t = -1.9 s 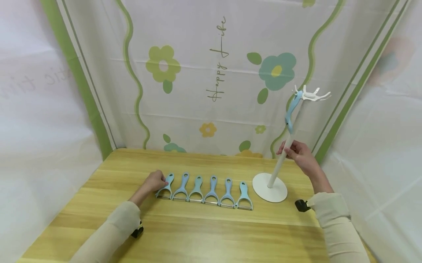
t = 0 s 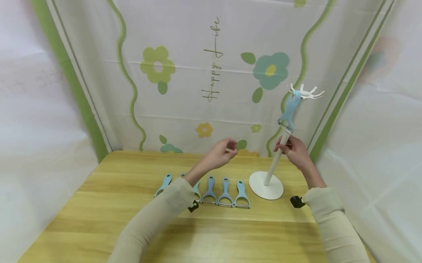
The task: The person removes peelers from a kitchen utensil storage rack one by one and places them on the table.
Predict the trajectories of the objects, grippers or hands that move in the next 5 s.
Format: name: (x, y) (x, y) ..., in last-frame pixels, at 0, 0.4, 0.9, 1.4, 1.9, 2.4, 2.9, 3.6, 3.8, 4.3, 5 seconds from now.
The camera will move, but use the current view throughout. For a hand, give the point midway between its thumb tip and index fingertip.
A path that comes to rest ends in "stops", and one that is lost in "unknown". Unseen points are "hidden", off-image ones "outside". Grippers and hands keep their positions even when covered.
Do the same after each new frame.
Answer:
light blue Y-shaped peeler: (289, 112) (289, 112) (288, 113) (286, 110) (277, 108) (265, 114) (255, 118) (239, 128) (236, 132) (216, 139) (194, 151)
left hand: (238, 148) (276, 119) (292, 114) (288, 113) (279, 111) (267, 117) (258, 122) (242, 132) (238, 135) (218, 144) (195, 156)

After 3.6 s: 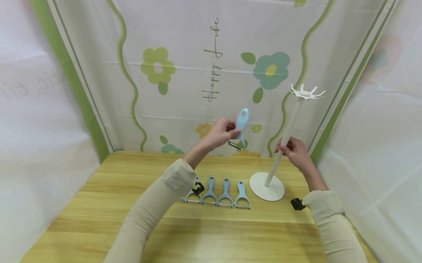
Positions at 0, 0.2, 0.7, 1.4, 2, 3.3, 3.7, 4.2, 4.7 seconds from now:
light blue Y-shaped peeler: (239, 129) (236, 132) (216, 140) (194, 152) (180, 161) (149, 178) (149, 183) (151, 185) (152, 186)
left hand: (242, 133) (238, 136) (218, 144) (195, 157) (180, 166) (148, 182) (147, 184) stops

